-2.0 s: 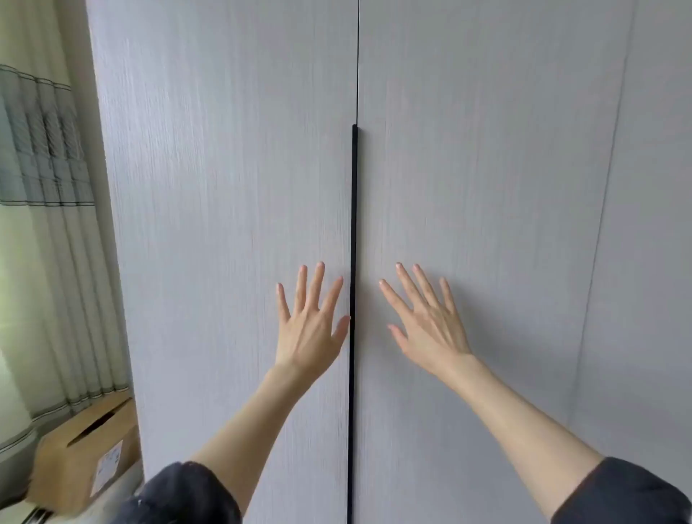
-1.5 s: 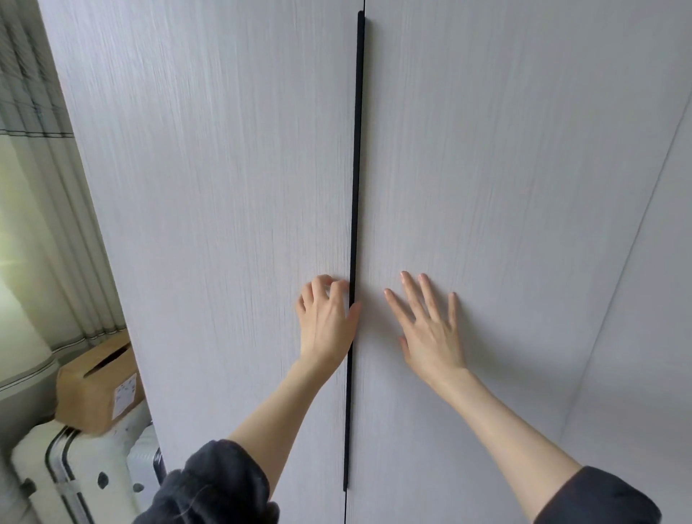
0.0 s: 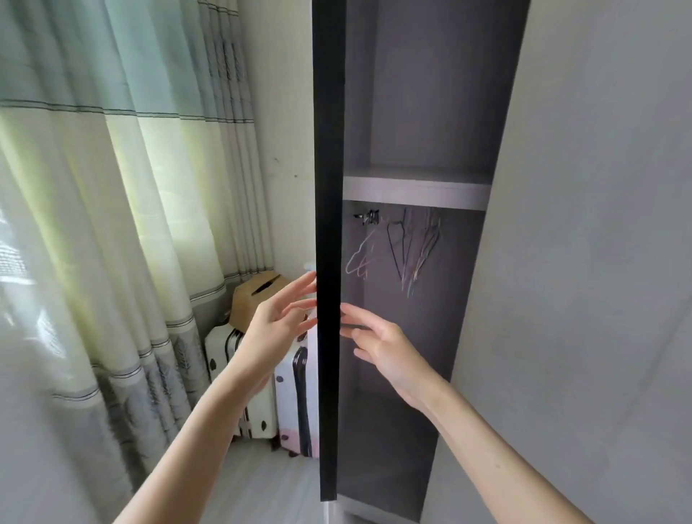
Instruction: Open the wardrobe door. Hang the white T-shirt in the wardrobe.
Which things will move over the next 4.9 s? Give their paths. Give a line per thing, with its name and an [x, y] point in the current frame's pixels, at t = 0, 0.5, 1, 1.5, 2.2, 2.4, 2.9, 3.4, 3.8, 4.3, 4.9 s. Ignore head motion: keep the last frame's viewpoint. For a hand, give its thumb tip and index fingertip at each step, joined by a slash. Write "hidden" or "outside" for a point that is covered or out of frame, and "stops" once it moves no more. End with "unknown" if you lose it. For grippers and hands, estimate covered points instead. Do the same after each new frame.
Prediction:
wardrobe door with long black handle: [329, 238] [265, 234] [239, 224] [239, 224] [239, 224] [239, 224] hidden hidden hidden hidden hidden
plain light grey wardrobe door: [589, 259] [589, 259] [589, 259] [589, 259] [599, 199] [618, 212] outside outside outside outside outside
left hand: [304, 308]/[322, 269] [196, 308]/[213, 275] [351, 307]/[372, 292] [469, 225]/[476, 207] [477, 247]/[518, 232] [503, 260]/[549, 245] outside outside outside unknown
right hand: [354, 329]/[331, 304] [249, 325]/[243, 308] [418, 304]/[407, 293] [518, 252]/[517, 223] [524, 283]/[534, 245] [551, 312]/[554, 278] outside outside outside unknown

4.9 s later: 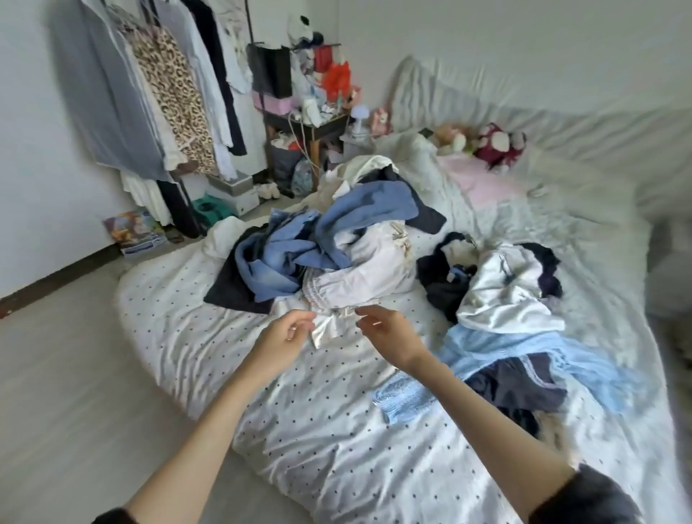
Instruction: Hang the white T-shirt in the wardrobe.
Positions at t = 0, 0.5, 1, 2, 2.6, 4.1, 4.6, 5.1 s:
white T-shirt with black and pink graphic: [508, 290] [508, 290] [506, 285] [447, 255] [160, 369] hidden hidden hidden
left hand: [307, 323]/[319, 317] [443, 309]/[448, 304] [488, 305]/[486, 293] [397, 213]/[386, 209] outside unknown
right hand: [363, 324]/[353, 314] [492, 295]/[488, 290] [514, 296]/[510, 281] [500, 181]/[491, 181] [110, 153]/[113, 150] unknown

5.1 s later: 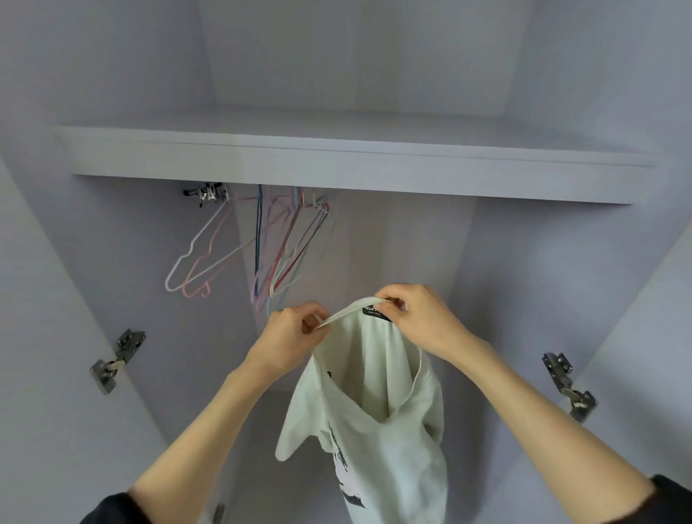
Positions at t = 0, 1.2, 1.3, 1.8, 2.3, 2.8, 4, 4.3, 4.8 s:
white T-shirt with black and pink graphic: [373, 421] [269, 411] [266, 413] [229, 404] [207, 397] [262, 406] [295, 444] [302, 431] [311, 425]
white wire hanger: hidden hidden hidden hidden [312, 237] [362, 283] [402, 360] [393, 317] [340, 336]
left hand: [328, 328]/[329, 319] [195, 337]/[196, 330] [193, 344]/[193, 342] [208, 324]/[215, 318] [191, 317]/[197, 306] [229, 334]/[231, 323] [283, 358]/[289, 358] [292, 350]/[298, 350] [289, 324]/[295, 325]
right hand: [378, 299]/[371, 307] [348, 326]/[353, 329] [336, 330]/[345, 336] [296, 271]/[294, 266] [311, 251]/[304, 244] [351, 288]/[359, 302] [438, 347]/[441, 360] [415, 321]/[414, 337] [373, 330]/[373, 342]

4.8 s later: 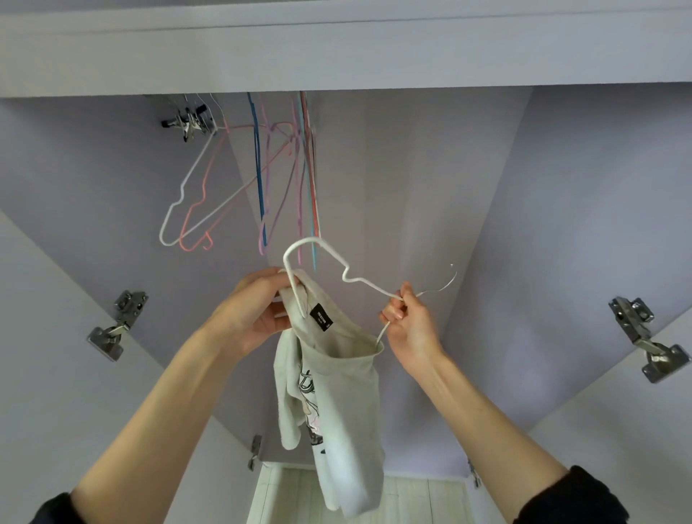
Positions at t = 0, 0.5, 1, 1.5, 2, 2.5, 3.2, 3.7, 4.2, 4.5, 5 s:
white T-shirt with black and pink graphic: [335, 400] [330, 393] [326, 369] [331, 387] [346, 405] [360, 392] [312, 381] [316, 384] [322, 391] [321, 385] [391, 394]
white wire hanger: [362, 292] [377, 308] [376, 297] [367, 307] [359, 324] [368, 308] [317, 290] [315, 296] [315, 292] [328, 285] [388, 303]
left hand: [300, 283]/[308, 286] [253, 293]/[260, 291] [231, 296]/[240, 300] [204, 282]/[217, 278] [256, 293]/[265, 290] [301, 312]/[307, 309] [244, 305]/[250, 299] [242, 306]/[250, 299] [239, 312]/[248, 312] [255, 301]/[261, 299] [326, 311]/[332, 306]
right hand: [400, 283]/[402, 297] [412, 286]/[402, 307] [410, 270]/[416, 303] [364, 294]/[357, 307] [340, 309]/[347, 329] [344, 281]/[339, 298] [435, 277]/[427, 280] [379, 311]/[372, 325] [423, 291]/[419, 300] [403, 303]/[398, 290] [421, 315]/[419, 329]

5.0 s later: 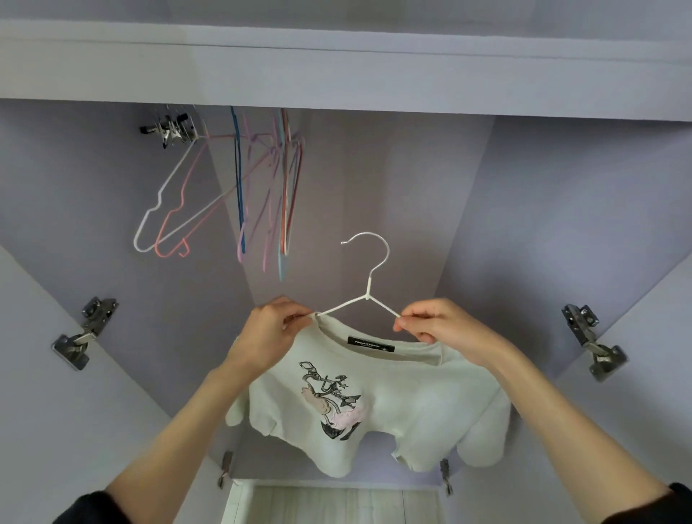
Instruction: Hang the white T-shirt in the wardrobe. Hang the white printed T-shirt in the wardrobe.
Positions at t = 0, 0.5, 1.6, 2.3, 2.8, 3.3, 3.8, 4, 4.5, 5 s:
white T-shirt with black and pink graphic: [368, 394] [454, 366] [495, 277] [507, 290] [492, 339] stops
white wire hanger: [365, 308] [459, 243] [525, 162] [535, 174] stops
left hand: [305, 316]/[311, 311] [376, 201]/[429, 143] [374, 177]/[431, 103] [403, 261]/[424, 209] outside/[567, 520] unknown
right hand: [396, 319]/[394, 333] [479, 273]/[464, 269] [520, 183]/[512, 182] [528, 243]/[541, 218] outside unknown

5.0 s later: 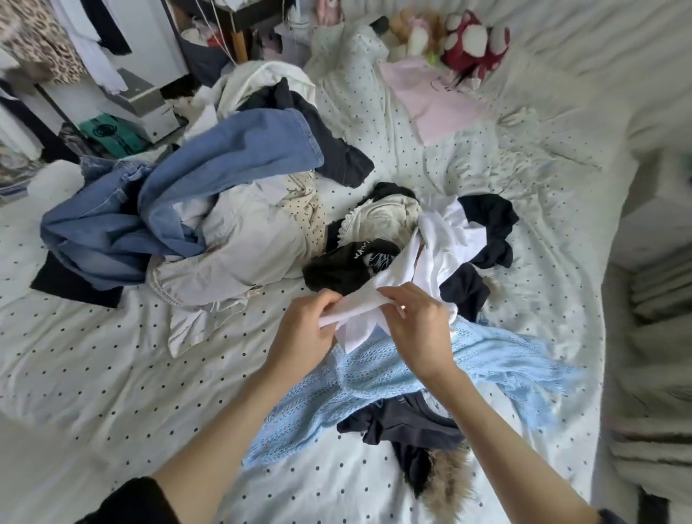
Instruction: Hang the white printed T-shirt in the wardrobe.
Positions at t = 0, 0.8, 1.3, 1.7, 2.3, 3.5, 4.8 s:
white T-shirt with three small cartoon prints: [416, 270] [361, 321] [362, 323] [386, 333] [46, 457] hidden hidden
left hand: [329, 319]/[340, 307] [200, 365]/[218, 349] [302, 398]/[306, 369] [343, 365]/[336, 384] outside unknown
right hand: [385, 299]/[377, 288] [384, 362]/[389, 335] [367, 347]/[381, 365] [361, 346]/[357, 364] [218, 295]/[226, 287] unknown

